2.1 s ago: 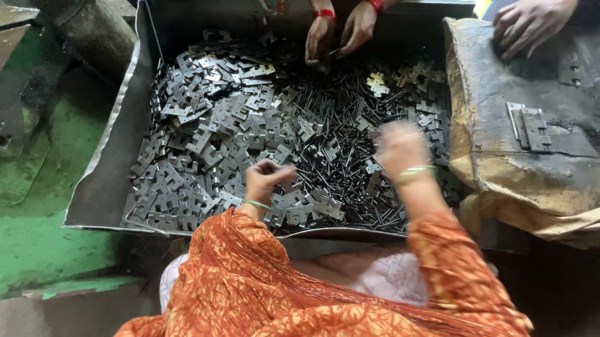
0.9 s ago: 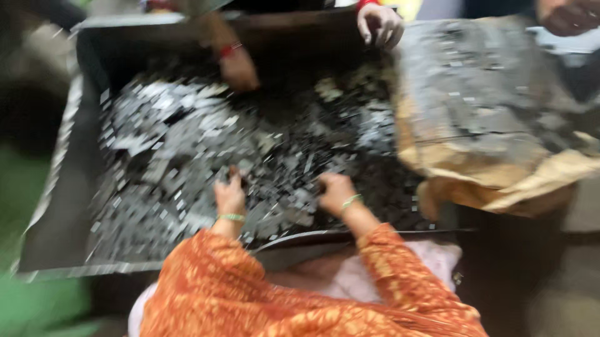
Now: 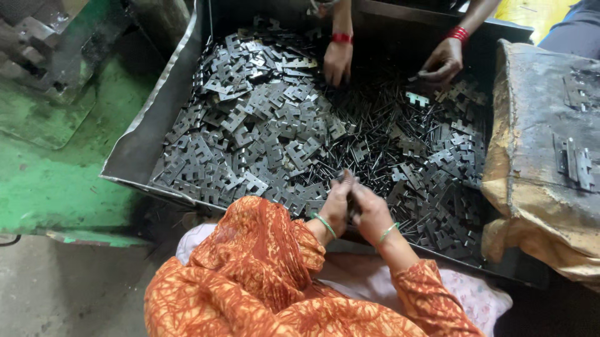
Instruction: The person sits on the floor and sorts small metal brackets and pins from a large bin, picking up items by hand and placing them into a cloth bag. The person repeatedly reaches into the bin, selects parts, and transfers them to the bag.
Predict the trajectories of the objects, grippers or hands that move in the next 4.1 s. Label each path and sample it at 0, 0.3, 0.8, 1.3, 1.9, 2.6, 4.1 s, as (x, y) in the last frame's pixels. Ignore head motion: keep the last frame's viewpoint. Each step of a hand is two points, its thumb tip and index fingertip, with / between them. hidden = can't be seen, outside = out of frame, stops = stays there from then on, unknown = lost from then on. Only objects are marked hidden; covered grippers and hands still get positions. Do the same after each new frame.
notched metal hinge plate: (352, 201) (372, 194) (580, 170) (572, 169) hidden hidden hidden
notched metal hinge plate: hidden hidden hidden hidden hidden (396, 196) outside
left hand: (344, 172)/(353, 177) (308, 170)/(303, 168) (316, 175)/(315, 171) (312, 193)/(318, 187) (322, 194)/(327, 190) (334, 166)/(335, 167) (313, 190)/(305, 183)
right hand: (355, 202)/(352, 179) (368, 198)/(366, 184) (566, 181)/(577, 158) (582, 166)/(585, 162) (429, 182)/(440, 170) (397, 202)/(395, 193) (597, 175)/outside

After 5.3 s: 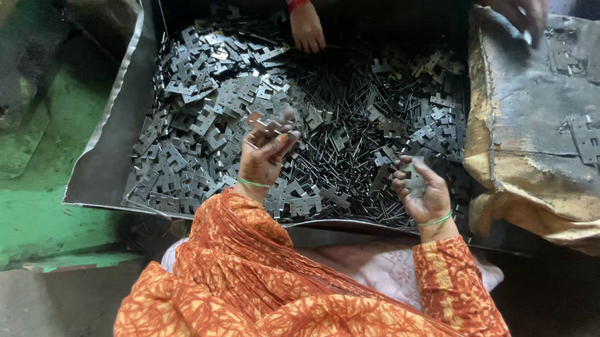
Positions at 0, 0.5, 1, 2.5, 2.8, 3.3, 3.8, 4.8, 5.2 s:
notched metal hinge plate: (413, 176) (391, 164) (399, 172) (582, 138) (582, 138) (582, 138) hidden hidden hidden
notched metal hinge plate: (267, 125) (286, 139) (291, 144) hidden hidden hidden hidden hidden hidden
notched metal hinge plate: hidden hidden hidden hidden (361, 181) (385, 153) (377, 157) (364, 179) (320, 190)
notched metal hinge plate: hidden hidden hidden (312, 203) (315, 205) (293, 179) (251, 155) (318, 194) hidden
left hand: (282, 135)/(279, 116) (289, 137)/(285, 133) (304, 147)/(305, 146) (295, 205)/(294, 196) (303, 205)/(303, 195) (293, 181)/(293, 175) (229, 151)/(243, 147) (312, 173)/(314, 161) (297, 159)/(319, 168)
right hand: (420, 159)/(405, 158) (387, 173)/(381, 165) (393, 172)/(394, 158) (338, 194)/(327, 187) (366, 182)/(369, 167) (385, 161)/(385, 147) (374, 168)/(370, 161) (362, 184)/(358, 171) (336, 205)/(331, 180)

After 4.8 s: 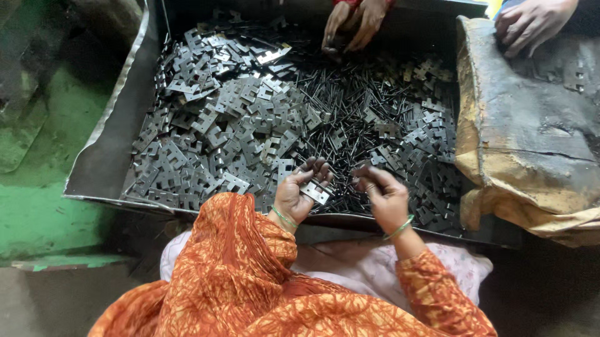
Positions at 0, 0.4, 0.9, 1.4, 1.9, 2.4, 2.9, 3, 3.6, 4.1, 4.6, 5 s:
notched metal hinge plate: (362, 174) (320, 186) (498, 133) (539, 136) stops
notched metal hinge plate: hidden hidden hidden (270, 158) (326, 176) (327, 177) (330, 172) (331, 176) (278, 152) hidden hidden hidden
notched metal hinge plate: hidden hidden hidden hidden (394, 162) (393, 154) (385, 180) (383, 183) (382, 164) (367, 173) (574, 127) (567, 136)
left hand: (311, 171)/(313, 160) (297, 157)/(318, 166) (290, 210)/(294, 200) (261, 152)/(269, 144) (317, 182)/(322, 176) (317, 178)/(324, 172) (324, 183)/(320, 181) (324, 180)/(322, 180) (296, 148)/(299, 146) (328, 195)/(324, 184) (283, 188)/(283, 185) (292, 157)/(303, 159)
right hand: (359, 181)/(356, 168) (334, 201)/(330, 176) (496, 144)/(506, 126) (412, 170)/(410, 149) (389, 168)/(387, 155) (390, 163)/(393, 146) (394, 176)/(395, 167) (389, 180)/(391, 170) (381, 176)/(385, 158) (376, 184)/(374, 163) (561, 137)/(581, 106) (390, 175)/(379, 148)

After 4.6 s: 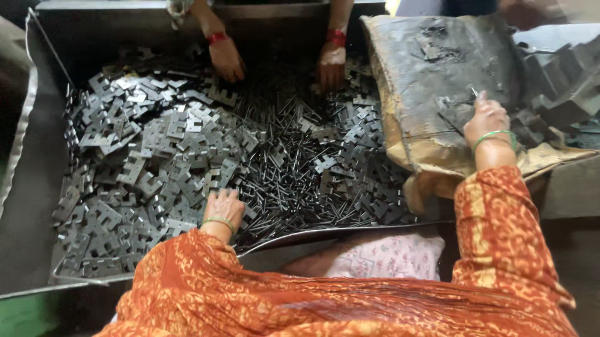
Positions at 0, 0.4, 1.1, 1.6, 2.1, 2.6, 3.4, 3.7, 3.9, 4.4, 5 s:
notched metal hinge plate: (476, 101) (470, 112) (470, 112) (470, 112) hidden hidden hidden hidden hidden hidden hidden
notched metal hinge plate: hidden (248, 189) (278, 194) (215, 193) hidden hidden hidden hidden hidden hidden hidden
notched metal hinge plate: hidden (323, 165) (328, 176) (313, 188) (287, 191) (445, 108) (450, 110) stops
notched metal hinge plate: hidden hidden hidden hidden hidden hidden (226, 167) (220, 184) (242, 178) (248, 184) (254, 192)
notched metal hinge plate: hidden hidden hidden hidden hidden hidden hidden (339, 175) (322, 169) (334, 166) (312, 174)
left hand: (236, 215)/(236, 212) (229, 186)/(242, 185) (281, 200)/(271, 197) (231, 182)/(233, 177) (289, 210)/(282, 188) (255, 222)/(255, 219) (205, 186)/(207, 174) (227, 191)/(214, 175) (259, 170)/(252, 161) (277, 205)/(281, 197) (237, 179)/(244, 175)
right hand: (471, 111)/(479, 80) (337, 176)/(321, 153) (337, 181)/(334, 167) (325, 188)/(317, 183) (299, 207)/(292, 185) (448, 120)/(448, 102) (349, 170)/(329, 154) (347, 183)/(344, 162) (322, 173)/(320, 160) (335, 165)/(332, 158) (318, 176)/(312, 175)

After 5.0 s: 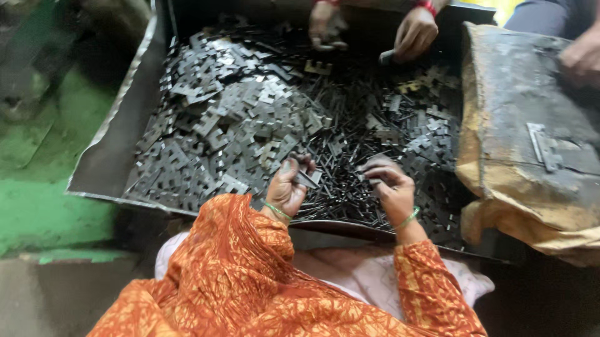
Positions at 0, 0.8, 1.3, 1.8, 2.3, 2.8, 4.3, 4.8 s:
notched metal hinge plate: (366, 174) (332, 194) (365, 175) (529, 140) (538, 147) (538, 147) hidden hidden
notched metal hinge plate: hidden hidden hidden (287, 169) (288, 154) hidden hidden (271, 185)
notched metal hinge plate: hidden hidden hidden hidden hidden hidden (394, 185) (379, 182)
left hand: (293, 159)/(300, 157) (331, 175)/(336, 182) (255, 163)/(256, 163) (294, 172)/(299, 164) (286, 142)/(293, 135) (317, 195)/(318, 184) (296, 201)/(309, 191) (286, 177)/(286, 171)
right hand: (373, 177)/(368, 174) (343, 199)/(339, 180) (380, 186)/(378, 169) (512, 157)/(520, 134) (375, 201)/(382, 172) (380, 209)/(379, 179) (385, 199)/(390, 180) (394, 184)/(393, 178)

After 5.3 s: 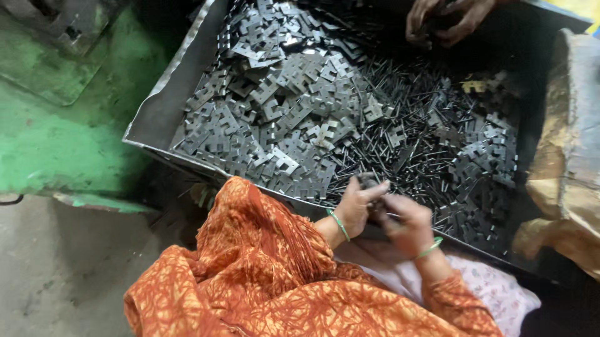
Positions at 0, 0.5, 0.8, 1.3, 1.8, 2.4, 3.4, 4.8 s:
notched metal hinge plate: (373, 195) outside outside hidden hidden hidden hidden hidden
notched metal hinge plate: hidden hidden (284, 156) (309, 144) (327, 149) (345, 153) hidden hidden
notched metal hinge plate: hidden hidden hidden hidden (454, 210) (433, 161) (424, 177) outside
left hand: (380, 181)/(376, 180) (287, 166)/(286, 158) (288, 169)/(285, 159) (308, 164)/(305, 140) (346, 190)/(345, 185) (356, 150)/(355, 146) (315, 186)/(304, 177) (317, 155)/(317, 127)
right hand: (380, 206)/(382, 194) outside (564, 193)/(563, 184) (463, 237)/(451, 214) (445, 226)/(446, 216) (435, 162)/(434, 154) (433, 190)/(430, 170) (376, 154)/(372, 136)

